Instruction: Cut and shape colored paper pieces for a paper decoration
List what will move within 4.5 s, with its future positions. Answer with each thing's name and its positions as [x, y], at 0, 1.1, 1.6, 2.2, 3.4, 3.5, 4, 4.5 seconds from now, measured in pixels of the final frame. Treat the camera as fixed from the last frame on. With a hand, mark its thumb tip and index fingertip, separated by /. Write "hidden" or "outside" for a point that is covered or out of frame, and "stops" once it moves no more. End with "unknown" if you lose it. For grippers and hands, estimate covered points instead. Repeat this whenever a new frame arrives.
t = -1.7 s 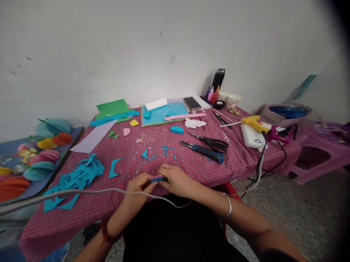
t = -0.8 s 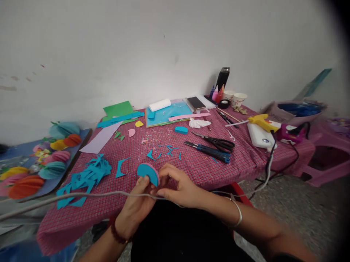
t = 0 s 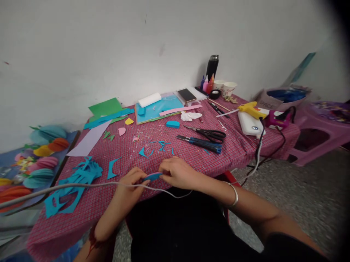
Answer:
stack of blue, pink and lilac paper semicircles: [153, 176] [150, 185] [152, 190] [152, 173] [160, 170] [161, 169] [151, 169] [145, 172]
left hand: [149, 180]/[148, 184] [157, 186]/[158, 186] [143, 190]/[149, 187] [140, 171]/[147, 178] [155, 174]/[155, 170] [160, 171]/[158, 173] [152, 170]/[154, 173] [144, 166]/[146, 169]
right hand: [162, 177]/[164, 177] [157, 186]/[159, 186] [160, 182]/[158, 185] [159, 179]/[159, 177] [162, 172]/[169, 174] [161, 173]/[168, 175] [208, 136]/[205, 135] [215, 136]/[207, 130]

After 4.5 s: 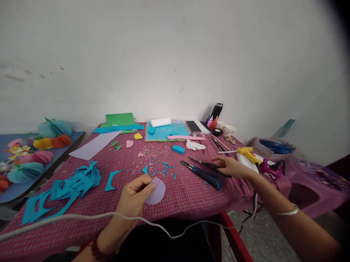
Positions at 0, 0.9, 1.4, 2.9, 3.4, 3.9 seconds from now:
stack of blue, pink and lilac paper semicircles: [155, 191] [160, 200] [162, 198] [166, 200] [166, 202] [165, 194]
black-handled scissors: [209, 165] [191, 208] [184, 204] [186, 206] [185, 205] [180, 183]
left hand: [156, 184]/[155, 188] [161, 198]/[158, 204] [165, 192]/[162, 193] [165, 193]/[164, 194] [167, 195]/[165, 192] [161, 193]/[164, 197]
right hand: [218, 170]/[210, 162] [198, 232]/[186, 194] [188, 235]/[180, 193] [192, 223]/[182, 195] [189, 226]/[181, 193] [187, 193]/[179, 181]

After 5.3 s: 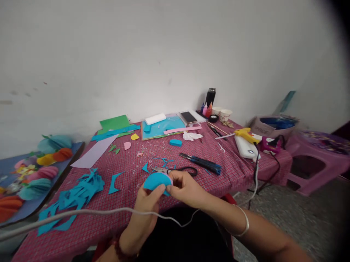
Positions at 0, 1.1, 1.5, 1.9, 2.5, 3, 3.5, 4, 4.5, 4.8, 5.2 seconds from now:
stack of blue, pink and lilac paper semicircles: [157, 181] [128, 175] [124, 179] [124, 179] [125, 181] [125, 180] [130, 181] [124, 179] [132, 187] stops
black-handled scissors: [176, 171] [177, 171] [158, 180] [151, 194] [150, 191] [151, 191] [153, 189] [153, 189] [159, 189] stops
left hand: [166, 184]/[164, 182] [134, 174]/[127, 177] [130, 177]/[123, 180] [131, 177]/[126, 179] [132, 177]/[128, 181] [132, 176]/[127, 180] [139, 178]/[134, 185] [133, 177]/[126, 185] [142, 183]/[137, 183] stops
right hand: [162, 189]/[170, 188] [182, 181]/[174, 167] [173, 195]/[154, 185] [165, 218]/[147, 186] [157, 213]/[147, 186] [157, 212]/[148, 187] [159, 215]/[152, 185] [159, 213]/[152, 189] [163, 217]/[156, 180] [165, 216]/[158, 180] [167, 211]/[157, 180]

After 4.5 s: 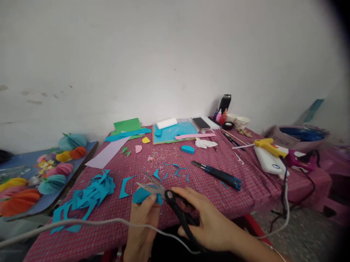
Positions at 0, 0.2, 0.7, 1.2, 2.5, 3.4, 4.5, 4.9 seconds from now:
stack of blue, pink and lilac paper semicircles: [147, 196] [145, 197] [146, 198] [143, 189] hidden [157, 199] [162, 198] [172, 205]
black-handled scissors: [175, 202] [176, 204] [175, 205] [178, 203] [174, 201] [189, 207] [187, 185] [183, 184]
left hand: [157, 192]/[151, 192] [154, 193]/[149, 193] [154, 194]/[149, 194] [148, 187]/[146, 189] unknown
right hand: [179, 235]/[171, 191] [181, 235]/[173, 190] [183, 228]/[173, 191] [184, 232]/[171, 197] [177, 224]/[171, 193] [198, 238]/[185, 199] [197, 196]/[188, 180] [184, 208]/[180, 200]

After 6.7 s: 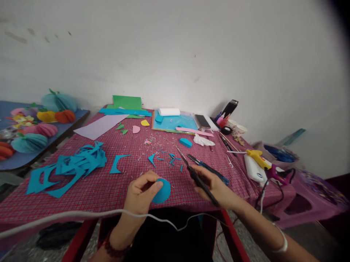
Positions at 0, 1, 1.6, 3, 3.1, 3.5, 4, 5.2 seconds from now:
stack of blue, pink and lilac paper semicircles: [161, 191] [166, 196] [168, 198] [166, 187] [166, 185] [169, 179] [166, 185] [166, 182]
black-handled scissors: [194, 175] [188, 198] [186, 200] [177, 166] stops
left hand: [162, 183]/[162, 185] [165, 190]/[165, 189] [169, 190]/[169, 191] [164, 197]/[174, 200] [165, 196]/[174, 197] [152, 175]/[155, 175] [164, 181]/[161, 182] [144, 170]/[154, 173]
right hand: [195, 189]/[189, 167] [198, 204]/[182, 190] [196, 205]/[182, 190] [177, 180]/[176, 192] [173, 182]/[175, 190] [176, 176]/[180, 184] [172, 182]/[178, 189] [174, 183]/[180, 189]

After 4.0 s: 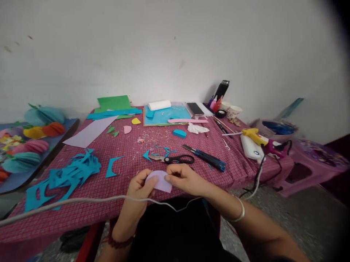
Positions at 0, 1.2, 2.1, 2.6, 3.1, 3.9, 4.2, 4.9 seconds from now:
stack of blue, pink and lilac paper semicircles: [159, 180] [158, 178] [169, 172] [176, 166] [173, 177] [152, 181] [152, 179] [156, 182]
black-handled scissors: [173, 159] [173, 159] [173, 159] [173, 159] [173, 159] [176, 158] [181, 180] [176, 186]
left hand: [157, 177]/[156, 178] [133, 170]/[147, 171] [155, 178]/[165, 175] [163, 157]/[165, 154] [174, 179]/[179, 179] [154, 174]/[153, 174] [152, 175]/[149, 173] [159, 177]/[154, 176]
right hand: [164, 177]/[172, 182] [166, 178]/[174, 181] [185, 157]/[176, 174] [178, 167]/[179, 169] [177, 175]/[176, 177] [185, 168]/[178, 156] [192, 213]/[175, 169] [189, 202]/[175, 175]

